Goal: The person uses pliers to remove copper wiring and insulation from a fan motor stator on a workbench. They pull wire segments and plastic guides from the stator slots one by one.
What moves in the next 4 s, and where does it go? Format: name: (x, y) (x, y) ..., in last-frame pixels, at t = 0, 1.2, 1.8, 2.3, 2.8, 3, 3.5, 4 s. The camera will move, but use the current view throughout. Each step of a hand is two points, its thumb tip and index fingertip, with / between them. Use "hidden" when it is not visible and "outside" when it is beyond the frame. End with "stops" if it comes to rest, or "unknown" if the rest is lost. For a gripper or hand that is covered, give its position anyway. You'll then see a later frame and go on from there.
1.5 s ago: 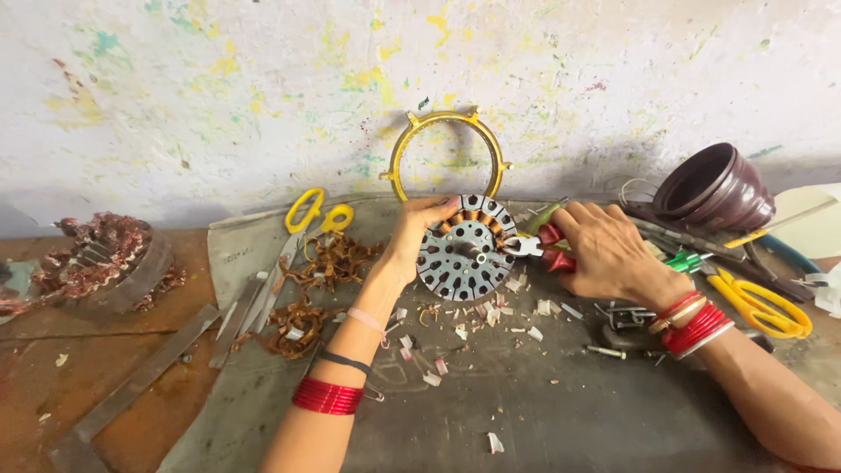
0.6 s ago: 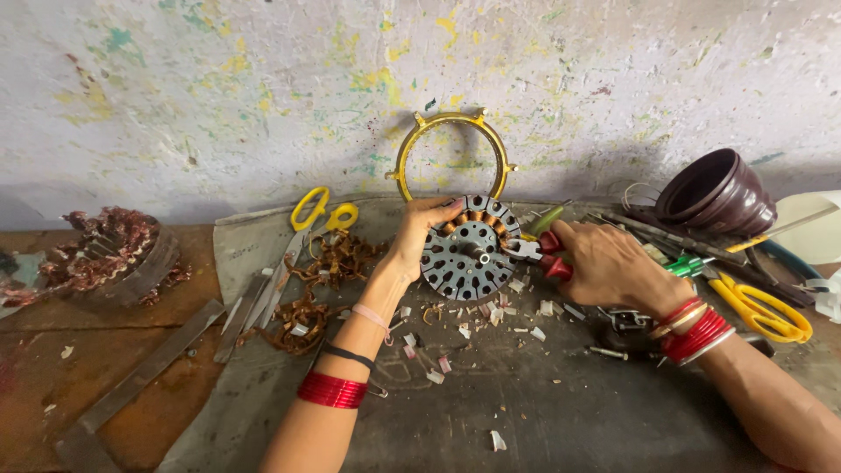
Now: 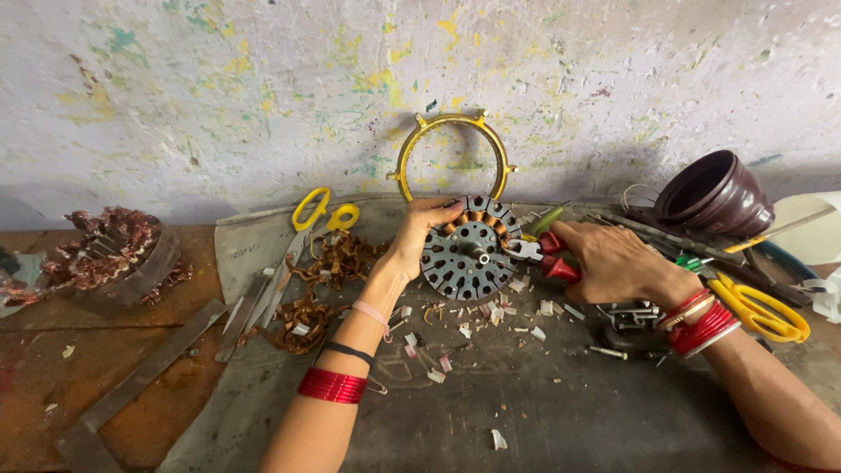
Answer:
red-handled pliers: (551, 255) (554, 250) (553, 245) (550, 248) (555, 246) (554, 244) (558, 239) (607, 233)
left hand: (458, 210)/(468, 204) (451, 208)/(462, 206) (458, 217)/(471, 202) (477, 207)/(478, 215) (472, 198)/(475, 203) (477, 199)/(478, 212) (473, 200)/(474, 222) (461, 198)/(464, 221)
right hand: (569, 289)/(552, 244) (557, 251)/(559, 236) (566, 259)/(559, 221) (568, 268)/(557, 228) (560, 242)/(557, 225) (570, 249)/(564, 223) (554, 238)/(562, 216) (602, 238)/(598, 209)

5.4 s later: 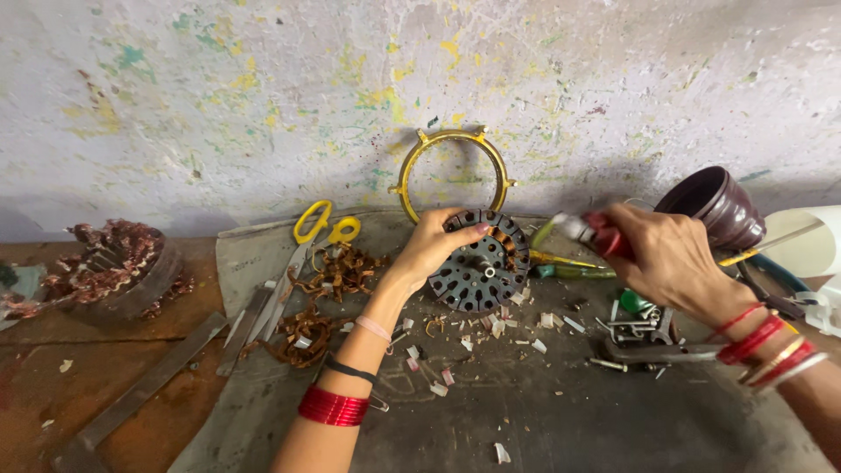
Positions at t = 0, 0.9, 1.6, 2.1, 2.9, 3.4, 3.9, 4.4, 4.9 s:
red-handled pliers: (601, 236) (564, 266) (563, 263) (563, 263) (570, 255) (570, 260) stops
right hand: (613, 253)/(604, 221) (590, 284)/(582, 254) (584, 275)/(573, 257) (596, 278)/(574, 261) (589, 270)/(580, 239) (588, 272)/(585, 245) (587, 279)/(598, 260) (582, 275)/(588, 252) (585, 272)/(591, 249)

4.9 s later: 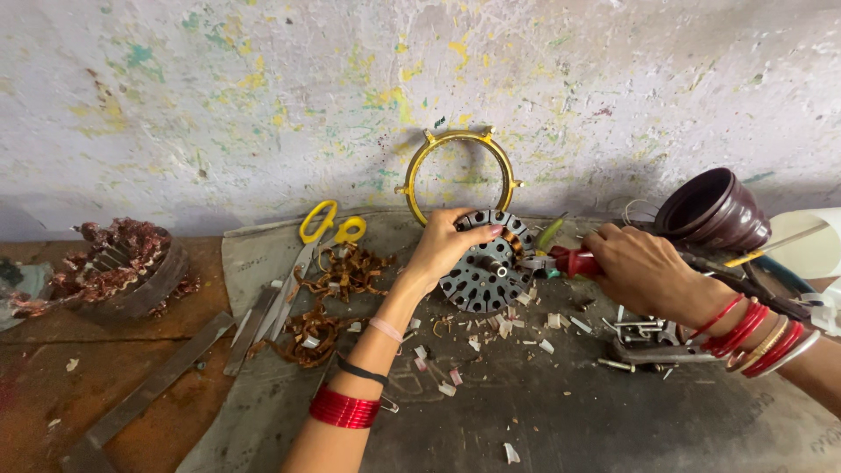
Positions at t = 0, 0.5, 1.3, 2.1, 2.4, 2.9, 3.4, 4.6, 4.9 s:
red-handled pliers: (573, 263) (575, 265) (577, 264) (586, 260) (583, 265) (585, 264) (587, 266) (596, 268) (595, 270)
left hand: (498, 231)/(487, 216) (500, 232)/(477, 212) (502, 229)/(492, 215) (502, 228)/(499, 218) (500, 233)/(496, 223) (509, 237)/(495, 218) (505, 237)/(480, 213) (605, 273)/(612, 230) (602, 277)/(607, 249)
right hand: (594, 274)/(601, 251) (606, 275)/(605, 250) (611, 280)/(598, 271) (626, 278)/(599, 233) (611, 276)/(610, 266) (625, 277)/(599, 264) (610, 275)/(598, 265) (644, 287)/(644, 272) (643, 281)/(646, 266)

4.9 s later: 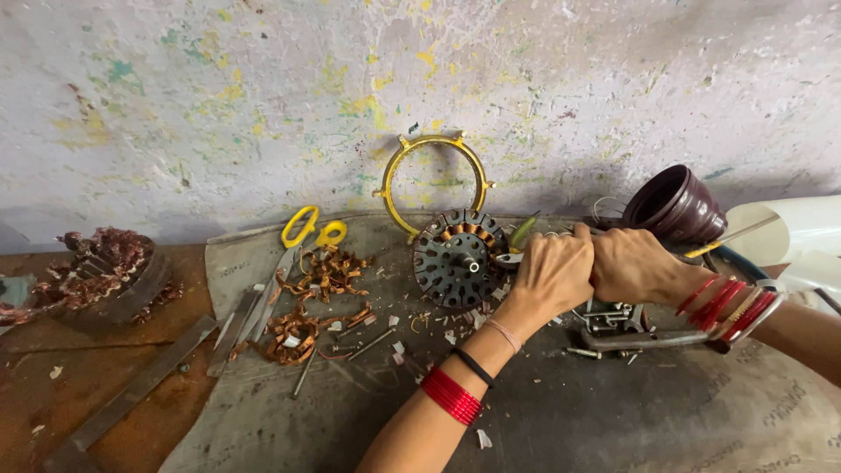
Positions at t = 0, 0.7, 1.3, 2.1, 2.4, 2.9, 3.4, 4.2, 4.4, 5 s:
red-handled pliers: (559, 261) (557, 262) (560, 263) (575, 270) (559, 263) (558, 262) (562, 254) (552, 261) stops
left hand: (564, 267)/(569, 241) (567, 265)/(565, 259) (576, 263)/(585, 225) (570, 289)/(566, 267) (516, 218)/(518, 213) (500, 210)/(468, 223) (498, 215)/(475, 217) (502, 215)/(473, 224) (503, 216)/(472, 226) (495, 212)/(466, 224)
right hand: (602, 269)/(605, 256) (597, 271)/(602, 262) (591, 274)/(594, 249) (590, 286)/(583, 250) (595, 285)/(571, 237) (578, 279)/(575, 262) (596, 266)/(591, 265) (583, 268)/(561, 227) (589, 269)/(567, 230) (583, 272)/(563, 242)

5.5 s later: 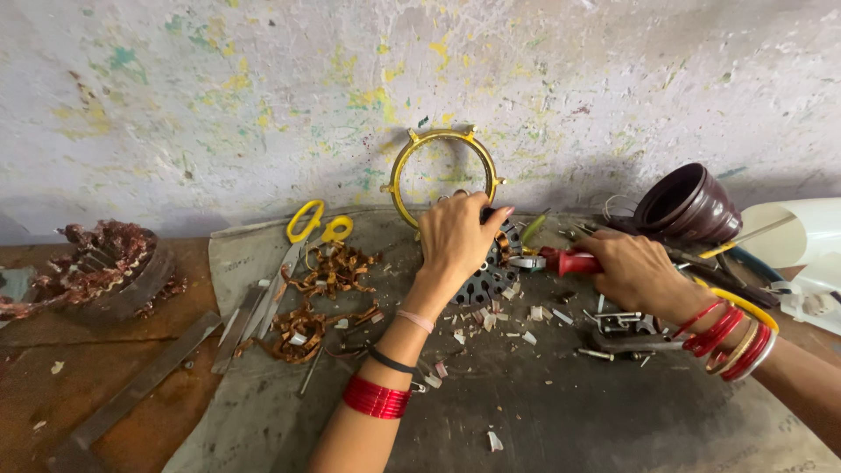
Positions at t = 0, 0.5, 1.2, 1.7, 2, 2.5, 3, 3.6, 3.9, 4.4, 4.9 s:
red-handled pliers: (568, 263) (565, 263) (566, 267) (569, 264) (568, 262) (572, 262) (574, 262) (576, 266) (575, 266) (575, 266) (589, 265)
left hand: (512, 210)/(481, 223) (513, 212)/(481, 223) (512, 213)/(479, 226) (568, 282)/(583, 231) (576, 263)/(581, 251) (589, 283)/(581, 283) (589, 268)/(585, 275) (592, 279)/(584, 282) (593, 278)/(584, 279) (591, 278)/(583, 281) (562, 230)/(558, 185)
right hand: (598, 274)/(579, 243) (594, 274)/(589, 265) (586, 285)/(577, 267) (601, 279)/(604, 270) (613, 284)/(607, 267) (608, 294)/(599, 265) (604, 296)/(599, 259) (601, 288)/(585, 246) (595, 284)/(584, 246) (600, 287)/(592, 252) (603, 279)/(602, 255)

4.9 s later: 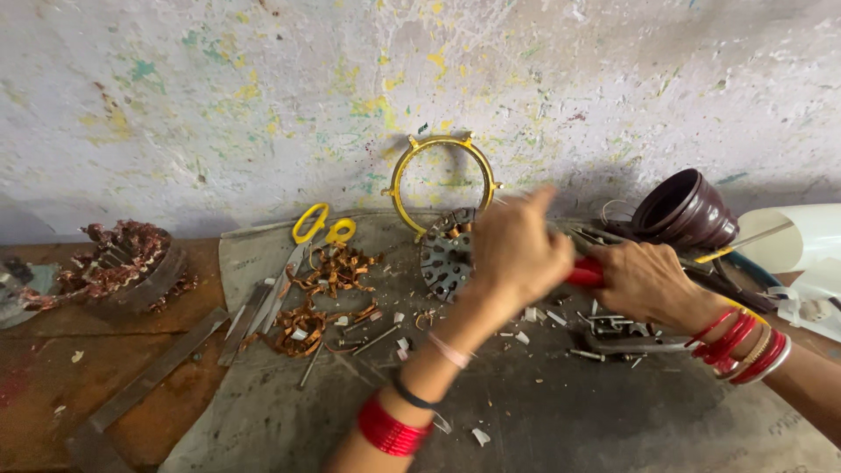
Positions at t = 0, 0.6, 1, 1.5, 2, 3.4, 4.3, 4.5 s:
red-handled pliers: (580, 271) (564, 269) (562, 266) (596, 233) (577, 239) (564, 258) stops
left hand: (549, 236)/(546, 192) (495, 207)/(464, 226) (494, 209)/(463, 230) (491, 208)/(464, 228) (472, 208)/(468, 212) (474, 208)/(470, 216) (474, 208)/(466, 225) (472, 208)/(460, 232)
right hand: (593, 285)/(592, 262) (577, 284)/(583, 277) (573, 272)/(563, 283) (606, 252)/(617, 262) (599, 241)/(595, 196) (586, 284)/(585, 229) (577, 272)/(573, 225) (571, 273)/(576, 234)

